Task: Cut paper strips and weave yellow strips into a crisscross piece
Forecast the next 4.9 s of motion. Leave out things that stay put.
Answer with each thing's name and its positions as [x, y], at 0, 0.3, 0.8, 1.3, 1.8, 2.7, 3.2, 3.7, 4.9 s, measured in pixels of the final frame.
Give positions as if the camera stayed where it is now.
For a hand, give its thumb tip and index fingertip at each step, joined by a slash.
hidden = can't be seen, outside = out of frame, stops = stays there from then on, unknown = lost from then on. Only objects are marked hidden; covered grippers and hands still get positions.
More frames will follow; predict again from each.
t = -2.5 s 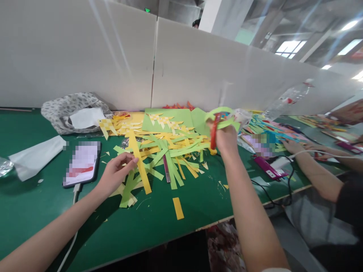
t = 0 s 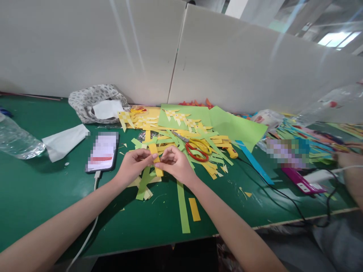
red and yellow handled scissors: [192, 147] [192, 147] [192, 147] [192, 147] [192, 147] [192, 147] [192, 147] [191, 146] [200, 137]
long yellow paper strip: [156, 159] [156, 160] [156, 161] [151, 156] [156, 149] [155, 150] [147, 145] [150, 147] [151, 147]
left hand: [157, 155]/[153, 161] [155, 152]/[153, 156] [154, 151]/[153, 155] [149, 146]/[148, 149] [154, 152]/[153, 151] [157, 159]/[153, 154] [152, 150]/[149, 150] [154, 151]/[151, 153] [154, 151]/[151, 153]
right hand: [154, 166]/[164, 158] [154, 167]/[164, 159] [154, 165]/[164, 159] [154, 167]/[162, 161] [157, 160]/[170, 156] [154, 164]/[164, 158] [179, 152]/[179, 147] [198, 144]/[198, 140] [191, 133]/[193, 137]

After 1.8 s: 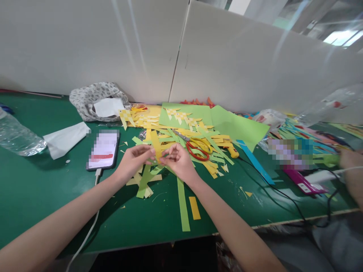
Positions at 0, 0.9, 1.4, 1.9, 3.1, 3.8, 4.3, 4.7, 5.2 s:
red and yellow handled scissors: [193, 146] [193, 146] [193, 146] [191, 144] [202, 135] [166, 155] stops
long yellow paper strip: [157, 147] [156, 148] [148, 143] [151, 146] [152, 146] [146, 142] stops
left hand: [154, 150]/[153, 149] [158, 157]/[154, 152] [153, 148]/[150, 149] [154, 150]/[152, 151] [155, 149]/[152, 151] [151, 146]/[148, 147] stops
right hand: [158, 159]/[171, 155] [155, 163]/[165, 157] [180, 150]/[180, 146] [199, 143]/[199, 138] [192, 132]/[194, 135] [159, 161]/[168, 149] [157, 164]/[166, 153] [155, 164]/[168, 159] [155, 165]/[169, 160]

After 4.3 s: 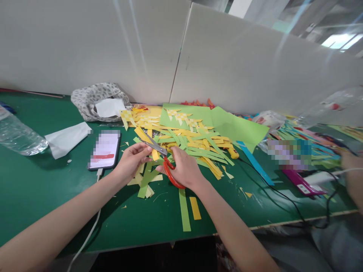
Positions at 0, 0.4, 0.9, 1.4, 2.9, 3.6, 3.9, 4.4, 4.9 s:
red and yellow handled scissors: [166, 156] [167, 157] [167, 157] [174, 149] [165, 157] stops
long yellow paper strip: [147, 143] [147, 143] [148, 143] [153, 147] [151, 148] stops
right hand: [158, 164]/[167, 154] [157, 165]/[168, 160] [156, 165]/[170, 161] [162, 155]/[174, 158] [155, 166]/[168, 157] [154, 165]/[170, 160] [155, 164]/[170, 159] [154, 165]/[168, 155] [154, 164]/[170, 160]

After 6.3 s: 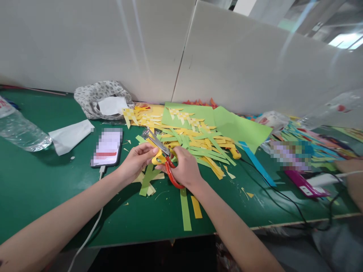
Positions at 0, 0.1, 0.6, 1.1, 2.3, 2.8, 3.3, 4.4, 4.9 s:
red and yellow handled scissors: [167, 155] [167, 155] [170, 151] [189, 143] [199, 141] [197, 142] [188, 145] [169, 155] [170, 156]
long yellow paper strip: [155, 150] [155, 150] [155, 149] [164, 169] [164, 146] [162, 143] [156, 143] [153, 146] [155, 147]
left hand: [159, 149]/[158, 150] [159, 149]/[158, 150] [157, 147]/[154, 148] [167, 164]/[166, 163] [154, 147]/[149, 140] [158, 146]/[154, 144] [157, 146]/[152, 146] stops
right hand: [156, 163]/[172, 159] [156, 163]/[173, 159] [160, 159]/[176, 161] [168, 154]/[178, 150] [177, 147]/[186, 144] [174, 148]/[184, 145] [165, 155]/[173, 152] [161, 164]/[174, 155] [161, 164]/[177, 158]

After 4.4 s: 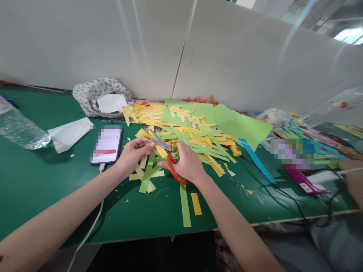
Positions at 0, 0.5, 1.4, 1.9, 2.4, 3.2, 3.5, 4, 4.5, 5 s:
red and yellow handled scissors: [169, 153] [170, 153] [179, 144] [179, 144] [170, 153] [170, 153] [176, 147] [181, 144] stops
left hand: [155, 144]/[152, 144] [156, 145]/[153, 146] [157, 145]/[152, 145] [157, 144]/[152, 144] [155, 143]/[151, 144] [156, 143]/[152, 144] [156, 143]/[151, 144] [158, 145]/[155, 147] [158, 144]/[156, 146] [150, 136]/[149, 138]
right hand: [161, 161]/[174, 153] [161, 161]/[177, 155] [164, 157]/[173, 151] [164, 155]/[173, 151] [163, 160]/[175, 153] [162, 161]/[179, 157] [165, 153]/[178, 155] [163, 157]/[175, 150] stops

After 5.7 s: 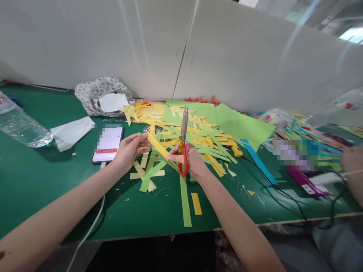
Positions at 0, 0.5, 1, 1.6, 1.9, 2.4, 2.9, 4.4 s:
red and yellow handled scissors: [183, 142] [183, 142] [177, 148] [172, 153] stops
long yellow paper strip: [158, 146] [157, 143] [139, 135] [137, 135] [137, 134] [138, 134] [139, 133] [147, 139]
left hand: [149, 133]/[148, 138] [164, 153]/[161, 152] [155, 141]/[153, 140] [153, 141]/[152, 139] [153, 140]/[152, 140] [153, 141]/[152, 140] [154, 142]/[152, 140] [155, 146]/[155, 143]
right hand: [166, 158]/[177, 149] [164, 157]/[176, 150] [167, 157]/[175, 146] [164, 162]/[173, 153] [164, 161]/[176, 155] [165, 163]/[181, 159] [166, 160]/[184, 159] [163, 162]/[176, 155]

